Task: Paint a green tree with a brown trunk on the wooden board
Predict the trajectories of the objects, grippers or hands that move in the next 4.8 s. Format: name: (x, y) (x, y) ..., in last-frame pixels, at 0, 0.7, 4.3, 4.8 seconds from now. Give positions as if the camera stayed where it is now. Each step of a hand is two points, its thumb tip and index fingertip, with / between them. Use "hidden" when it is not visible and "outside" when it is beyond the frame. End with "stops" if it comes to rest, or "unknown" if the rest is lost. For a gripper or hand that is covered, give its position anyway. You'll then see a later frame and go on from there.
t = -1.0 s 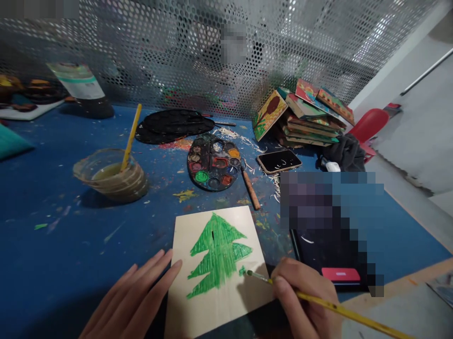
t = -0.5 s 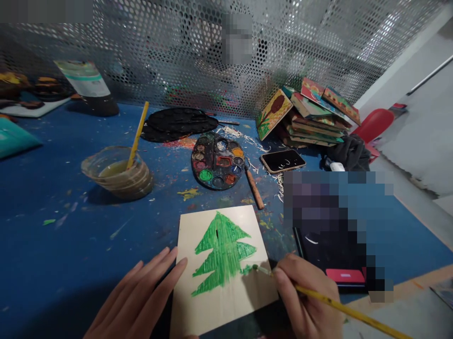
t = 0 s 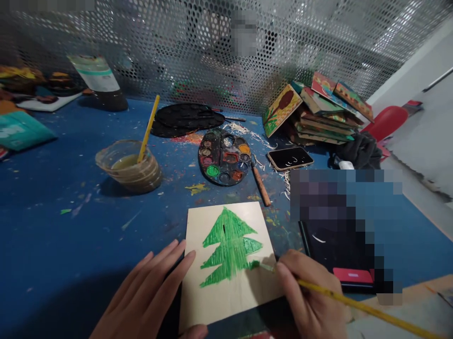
yellow paintbrush with green-tipped bristles: (340, 298) (304, 311) (361, 290) (392, 183)
right hand: (279, 270)/(275, 286) (262, 288)/(253, 296) (289, 261)/(284, 277) (375, 171)/(362, 168)

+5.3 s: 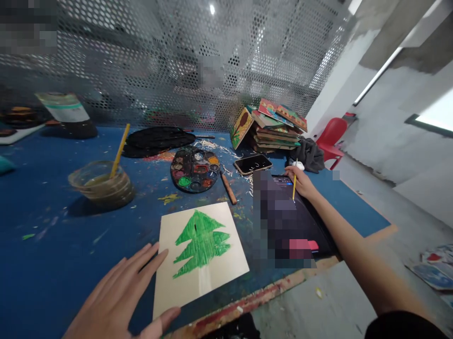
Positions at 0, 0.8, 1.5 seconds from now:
yellow paintbrush with green-tipped bristles: (294, 183) (290, 180) (273, 267)
right hand: (285, 173)/(283, 169) (282, 173)/(281, 169) (255, 249)/(251, 242)

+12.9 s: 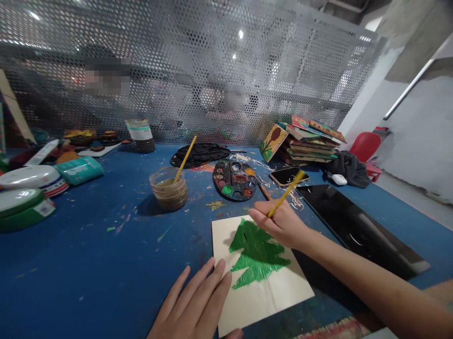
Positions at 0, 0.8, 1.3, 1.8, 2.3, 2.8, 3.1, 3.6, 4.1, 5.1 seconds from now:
yellow paintbrush with green-tipped bristles: (280, 202) (272, 205) (284, 204) (285, 233) (270, 218) (281, 238) (290, 246) (290, 249) (281, 247) (286, 230)
right hand: (248, 213)/(267, 225) (246, 226)/(269, 241) (249, 222)/(273, 239) (250, 235)/(275, 246) (245, 235)/(270, 253) (240, 260)/(269, 274) (240, 270)/(262, 286) (242, 270)/(266, 284) (243, 264)/(274, 275) (246, 245)/(273, 261)

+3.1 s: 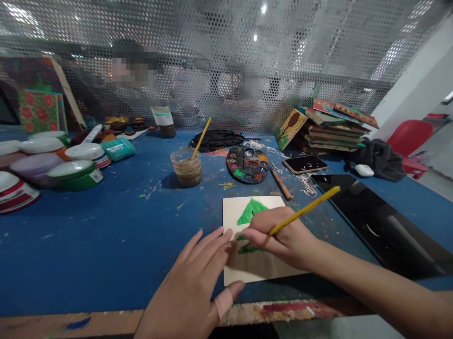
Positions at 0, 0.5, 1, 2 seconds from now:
yellow paintbrush with green-tipped bristles: (291, 218) (291, 221) (282, 219) (289, 205)
right hand: (242, 232)/(261, 250) (243, 232)/(265, 249) (245, 229)/(273, 242) (249, 215)/(273, 232)

